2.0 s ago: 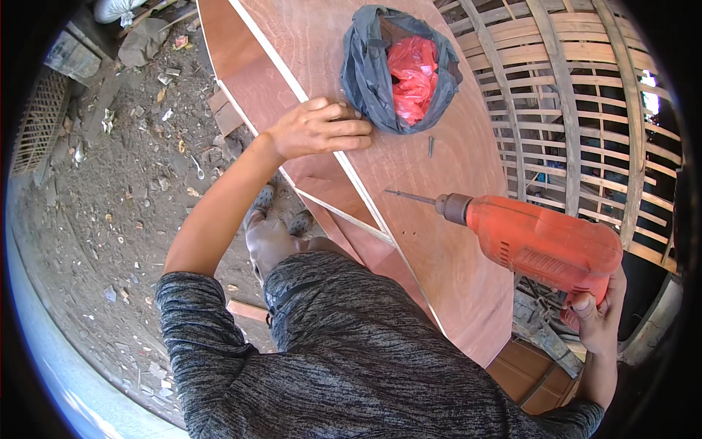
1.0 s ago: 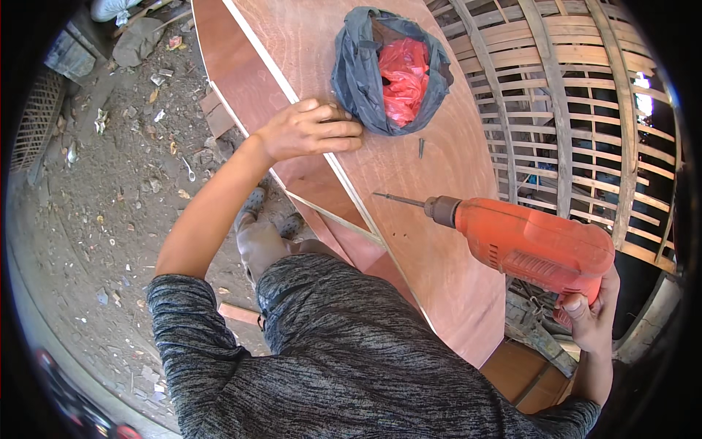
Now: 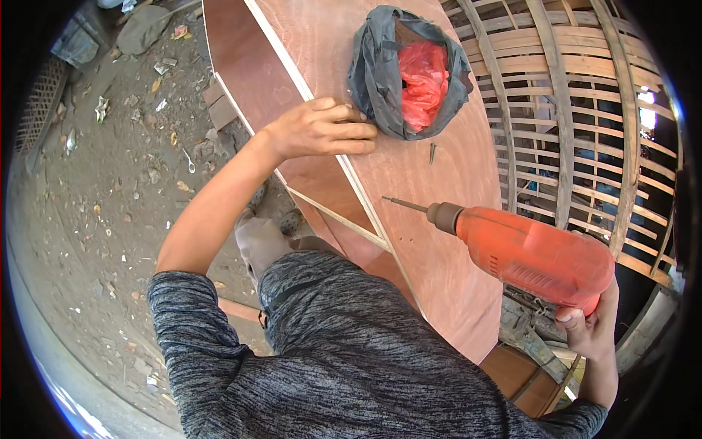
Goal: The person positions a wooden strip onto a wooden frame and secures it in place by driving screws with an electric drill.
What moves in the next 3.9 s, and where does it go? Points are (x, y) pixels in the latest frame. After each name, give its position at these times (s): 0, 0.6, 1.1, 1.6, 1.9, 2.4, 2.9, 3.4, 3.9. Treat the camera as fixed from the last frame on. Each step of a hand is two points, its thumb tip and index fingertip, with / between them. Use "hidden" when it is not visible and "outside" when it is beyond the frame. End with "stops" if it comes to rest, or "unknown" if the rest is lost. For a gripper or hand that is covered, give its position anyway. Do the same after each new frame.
orange electric drill: (524, 255) (519, 247) (512, 244) (515, 238) (517, 236) (523, 234) (520, 236) stops
left hand: (349, 140)/(367, 143) (351, 142)/(367, 144) (353, 141)/(368, 143) (350, 121)/(312, 118) (348, 130)/(344, 120) (324, 134)/(366, 121) (377, 161)/(382, 160) (376, 163)/(381, 165) (375, 164)/(377, 165)
right hand: (566, 320)/(582, 245) (556, 310)/(578, 226) (545, 308)/(574, 220) (547, 309)/(575, 222) (550, 301)/(573, 216) (554, 297)/(578, 215) (543, 288)/(562, 222) (554, 286)/(563, 220) (558, 287)/(561, 218)

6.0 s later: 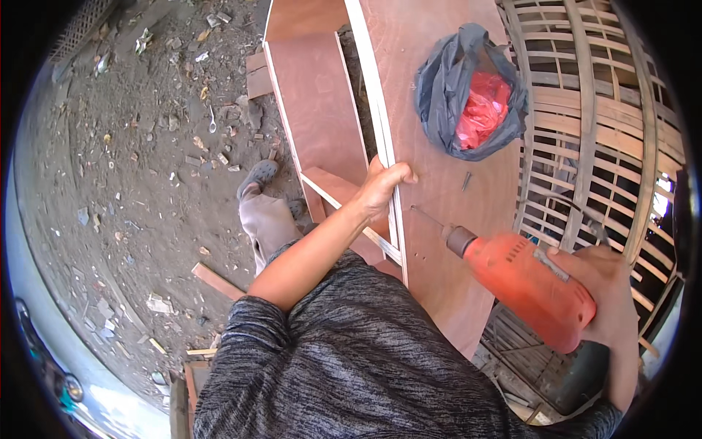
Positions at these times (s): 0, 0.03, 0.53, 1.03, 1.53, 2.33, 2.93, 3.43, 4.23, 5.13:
orange electric drill: (522, 281) (526, 280) (527, 270) (526, 264) (524, 266) (528, 266) (532, 264) stops
left hand: (408, 172)/(412, 170) (409, 173)/(413, 171) (408, 174)/(412, 171) (405, 174)/(408, 174) (406, 173)/(407, 175) (399, 154)/(405, 155) (373, 5)/(385, 24) (355, 12)/(396, 22) (351, 58)/(393, 68) (427, 231)/(425, 215)
right hand: (556, 310)/(564, 240) (556, 310)/(565, 240) (558, 305)/(564, 239) (558, 299)/(562, 235) (559, 302)/(562, 237) (558, 301)/(564, 241) (559, 292)/(568, 235) (562, 298)/(567, 236) stops

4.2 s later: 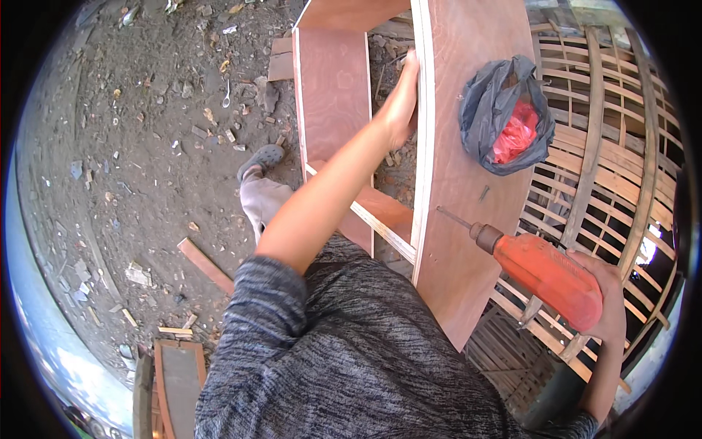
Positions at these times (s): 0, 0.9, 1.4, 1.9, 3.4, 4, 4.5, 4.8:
left hand: (411, 58)/(439, 78) (443, 235)/(440, 220) (425, 185)/(442, 185) (446, 77)/(436, 93) (449, 123)/(444, 119) (448, 121)/(447, 127) (453, 72)/(465, 81) (453, 65)/(451, 66)

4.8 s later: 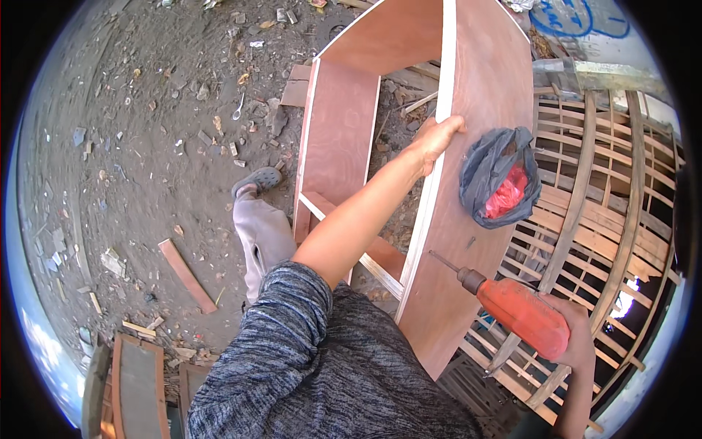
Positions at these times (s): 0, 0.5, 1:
left hand: (465, 128)/(461, 128) (469, 113)/(467, 119) (477, 62)/(469, 62)

